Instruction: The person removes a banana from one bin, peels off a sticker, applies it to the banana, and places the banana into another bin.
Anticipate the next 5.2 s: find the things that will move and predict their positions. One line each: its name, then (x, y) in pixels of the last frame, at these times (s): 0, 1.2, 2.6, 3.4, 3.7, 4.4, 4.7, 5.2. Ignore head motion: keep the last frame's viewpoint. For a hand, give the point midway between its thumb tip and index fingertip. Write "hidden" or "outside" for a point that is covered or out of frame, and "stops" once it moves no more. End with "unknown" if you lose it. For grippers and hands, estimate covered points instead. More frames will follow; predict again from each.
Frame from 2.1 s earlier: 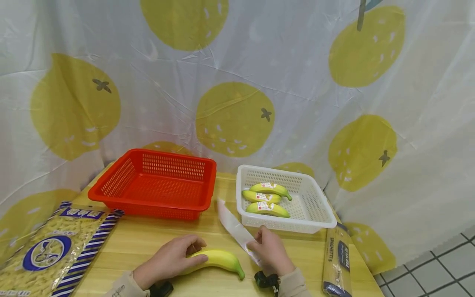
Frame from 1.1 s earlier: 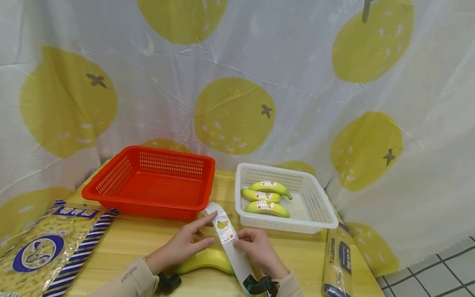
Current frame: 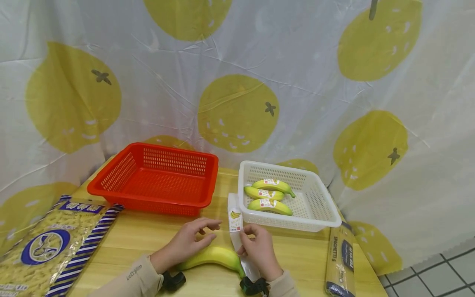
white sticker backing strip: (237, 233) (232, 216) stops
banana label sticker: (235, 221) (225, 228) stops
left hand: (214, 230) (217, 243) (215, 241) stops
right hand: (234, 235) (217, 243) stops

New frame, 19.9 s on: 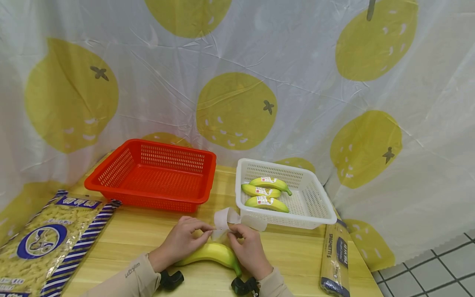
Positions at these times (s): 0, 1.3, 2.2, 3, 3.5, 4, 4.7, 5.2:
banana label sticker: (218, 233) (216, 232) (215, 227) (216, 233) (219, 240) (214, 243) (213, 248) (211, 251)
left hand: (207, 233) (204, 231) (202, 228) (207, 242) (208, 249) (205, 236) (201, 244) (199, 249)
right hand: (222, 233) (222, 233) (222, 231) (219, 232) (216, 234) (215, 237) (211, 241) (208, 243)

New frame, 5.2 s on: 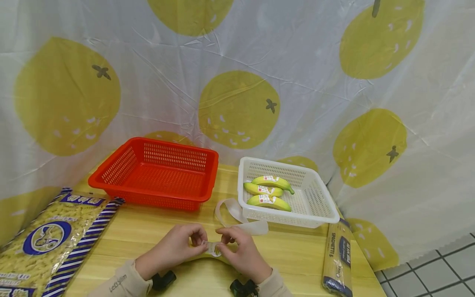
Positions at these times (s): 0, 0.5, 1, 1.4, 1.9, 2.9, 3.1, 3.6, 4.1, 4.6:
right hand: (210, 241) (209, 243) (210, 249) (208, 251) (208, 248) (209, 248) (210, 249) (213, 251) (219, 250) (223, 250)

